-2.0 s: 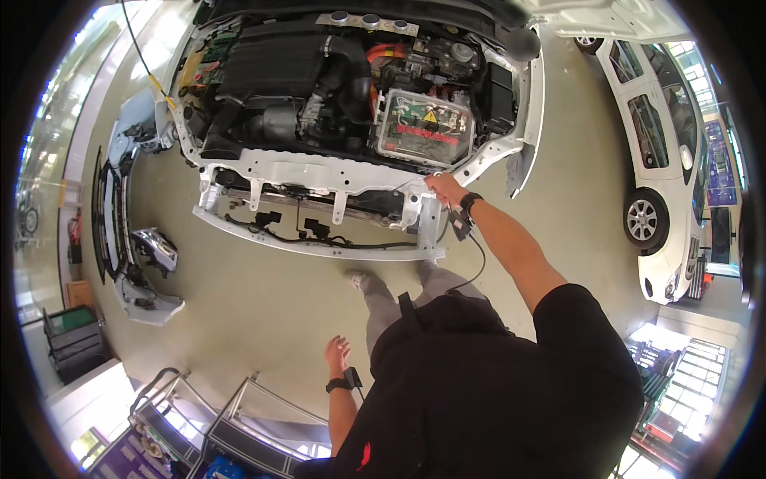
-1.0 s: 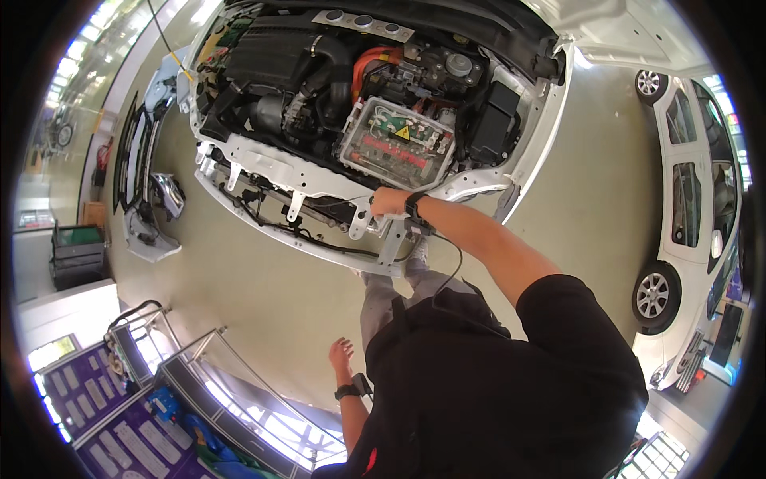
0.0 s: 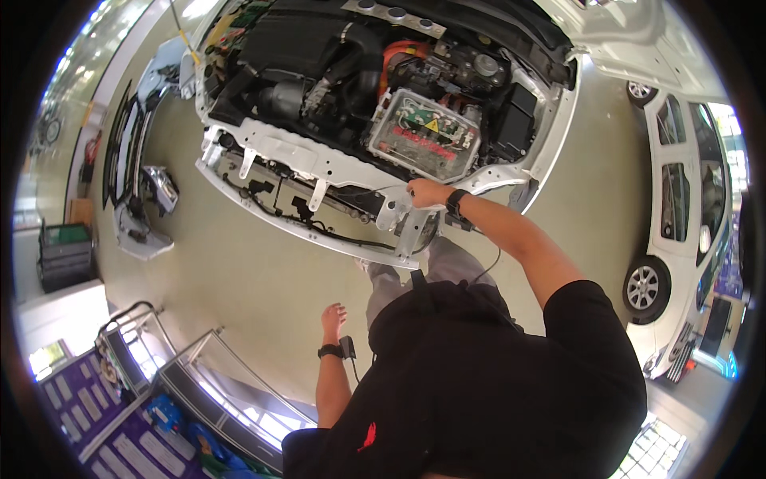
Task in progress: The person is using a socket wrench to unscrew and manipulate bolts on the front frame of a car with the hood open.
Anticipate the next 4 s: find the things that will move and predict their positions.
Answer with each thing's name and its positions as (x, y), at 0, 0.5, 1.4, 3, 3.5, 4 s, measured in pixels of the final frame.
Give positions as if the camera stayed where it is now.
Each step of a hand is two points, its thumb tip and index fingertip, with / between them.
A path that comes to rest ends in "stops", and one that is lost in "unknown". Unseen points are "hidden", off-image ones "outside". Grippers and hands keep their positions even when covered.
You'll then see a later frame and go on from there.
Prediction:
socket wrench with black handle: (413, 192) (409, 192) (413, 199) (425, 194) (429, 201) (438, 186)
left hand: (335, 303)/(339, 300) (354, 254)/(356, 249) (415, 195)/(418, 190) (418, 184)/(419, 180) (420, 188)/(425, 190) (420, 179)/(430, 180)
right hand: (421, 198)/(413, 189) (414, 201)/(413, 201) (414, 192)/(413, 191) (420, 179)/(410, 178) (429, 193)/(425, 185) (432, 197)/(430, 181)

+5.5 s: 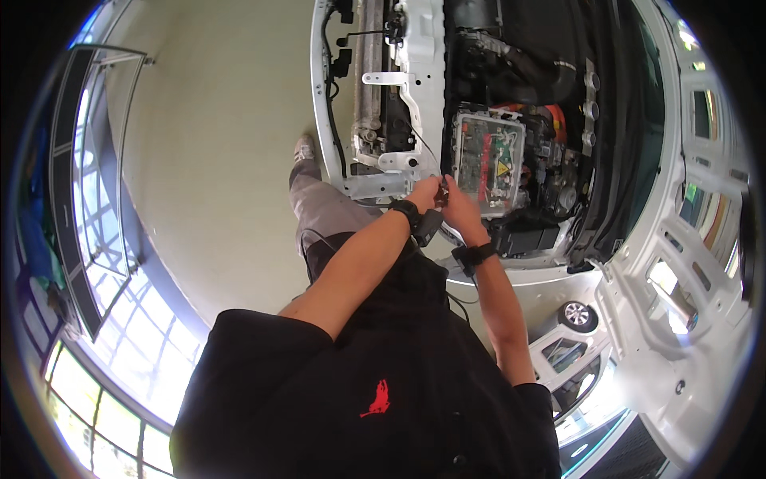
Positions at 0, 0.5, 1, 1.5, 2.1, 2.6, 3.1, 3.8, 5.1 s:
socket wrench with black handle: (442, 195) (437, 193) (425, 182) (460, 175) (446, 164) hidden hidden hidden hidden
left hand: (446, 177)/(447, 180) (434, 172)/(437, 177) (428, 168)/(431, 172) (419, 160)/(424, 163) (413, 150)/(414, 153) (404, 150)/(407, 147) (394, 150)/(399, 142) (398, 154)/(401, 146) (402, 158)/(403, 151)
right hand: (449, 203)/(449, 181) (434, 195)/(444, 178) (441, 180)/(449, 165) (432, 158)/(429, 165) (421, 158)/(424, 159) (415, 156)/(419, 158) (415, 163)/(418, 162) (408, 149)/(407, 149) (409, 151)/(420, 147)

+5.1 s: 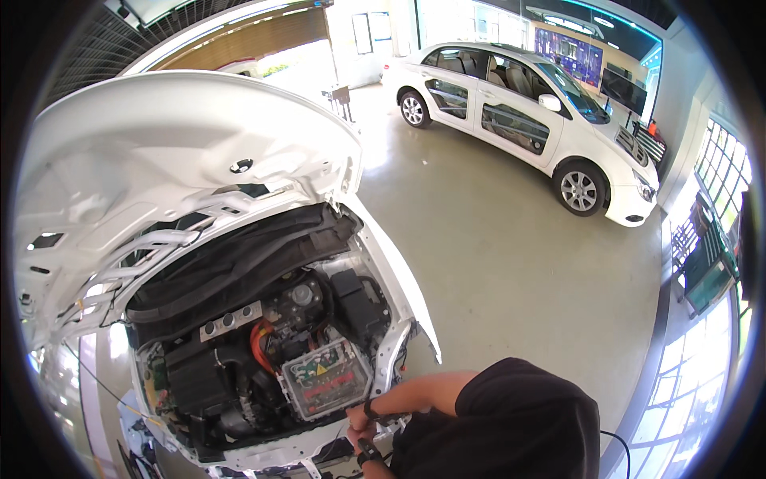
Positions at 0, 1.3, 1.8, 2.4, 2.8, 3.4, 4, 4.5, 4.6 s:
socket wrench with black handle: hidden hidden (369, 411) (366, 402) (377, 398) (372, 396) (367, 402) (368, 395) (369, 395)
left hand: (370, 418)/(365, 416) (372, 413)/(368, 409) (360, 406)/(365, 401) (358, 401)/(363, 398) (358, 402)/(361, 399) (359, 399)/(361, 395) (358, 404)/(359, 402) (357, 402)/(359, 398) (358, 400)/(360, 395)
right hand: (357, 427)/(352, 416) (351, 413)/(350, 410) (372, 410)/(362, 405) (369, 399)/(349, 401) (374, 405)/(365, 403) (372, 405)/(367, 406) (369, 412)/(364, 409) (367, 411)/(360, 404) (369, 409)/(357, 402)

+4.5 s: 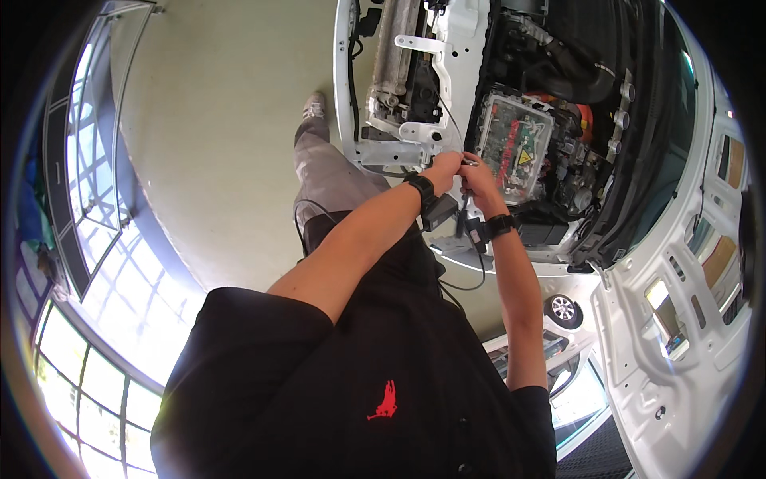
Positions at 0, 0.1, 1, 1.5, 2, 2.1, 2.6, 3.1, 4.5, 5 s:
right hand: (456, 167)/(460, 154) (455, 169)/(463, 152) (462, 179)/(466, 151) (461, 178)/(467, 146) (470, 176)/(471, 138) (463, 174)/(469, 142) (464, 176)/(467, 145) (464, 178)/(468, 146) (462, 179)/(471, 151) (458, 178)/(467, 147)

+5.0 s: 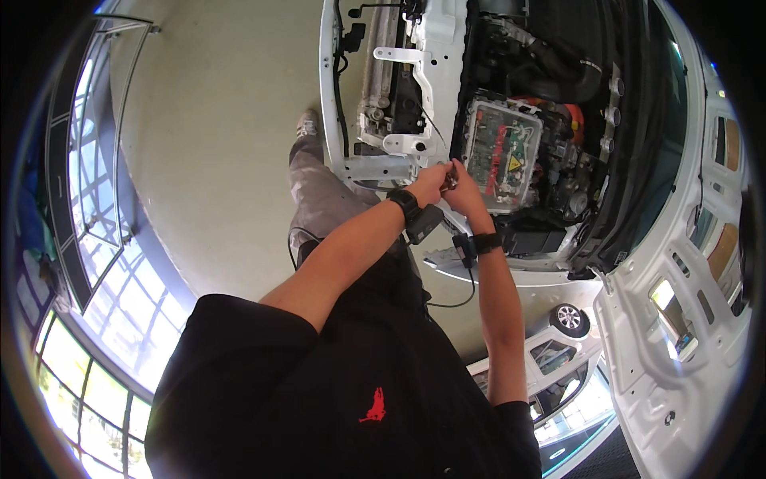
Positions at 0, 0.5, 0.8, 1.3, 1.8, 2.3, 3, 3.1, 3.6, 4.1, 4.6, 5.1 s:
socket wrench with black handle: (450, 181) (443, 142) (440, 155) (438, 159) (431, 158) (433, 159) (439, 164) (435, 162) (434, 166) (427, 162) (434, 171) (437, 180)
left hand: (450, 161)/(453, 167) (444, 167)/(449, 168) (442, 173)/(446, 167) (438, 163)/(433, 160) (433, 147)/(432, 155) (435, 148)/(436, 156) (442, 158)/(447, 163) (437, 153)/(441, 157) (437, 167)/(436, 168) (435, 158)/(437, 158) (439, 152)/(442, 163) (440, 156)/(445, 165)
right hand: (449, 189)/(457, 157) (438, 171)/(448, 159) (432, 167)/(439, 152) (450, 165)/(452, 158) (433, 162)/(448, 159) (441, 163)/(450, 157) (446, 168)/(455, 160) (437, 168)/(448, 157) (437, 177)/(447, 155) (433, 170)/(442, 153) (436, 171)/(443, 161) (433, 180)/(438, 167)

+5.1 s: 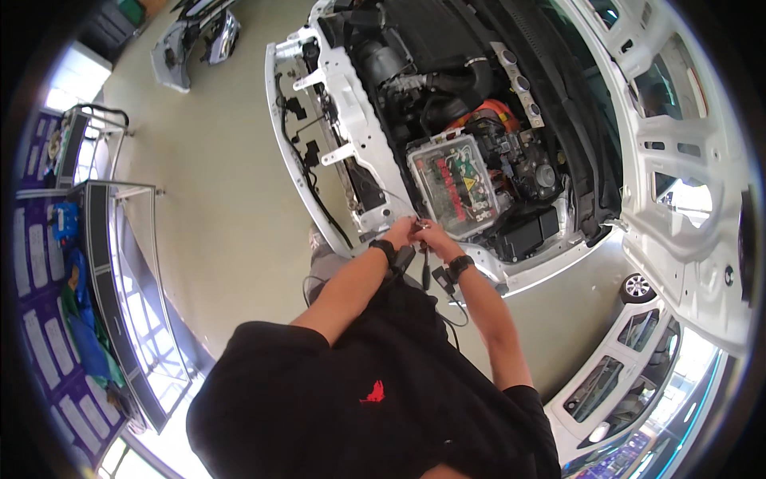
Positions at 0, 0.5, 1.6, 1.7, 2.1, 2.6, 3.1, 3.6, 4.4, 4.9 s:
socket wrench with black handle: (423, 231) (423, 230) (444, 256) (445, 257) (450, 262) (448, 263) (447, 264) (450, 262) (430, 252) (432, 244)
left hand: (416, 211)/(424, 216) (415, 210)/(421, 215) (403, 217)/(401, 208) (403, 218)/(401, 209) (404, 220)/(401, 213) (404, 218)/(399, 213) (406, 218)/(403, 214) (422, 222)/(423, 225) (408, 221)/(408, 223) (402, 216)/(404, 215)
right hand: (415, 232)/(416, 220) (413, 231)/(419, 219) (434, 260)/(438, 240) (434, 261)/(439, 240) (438, 266)/(444, 245) unknown

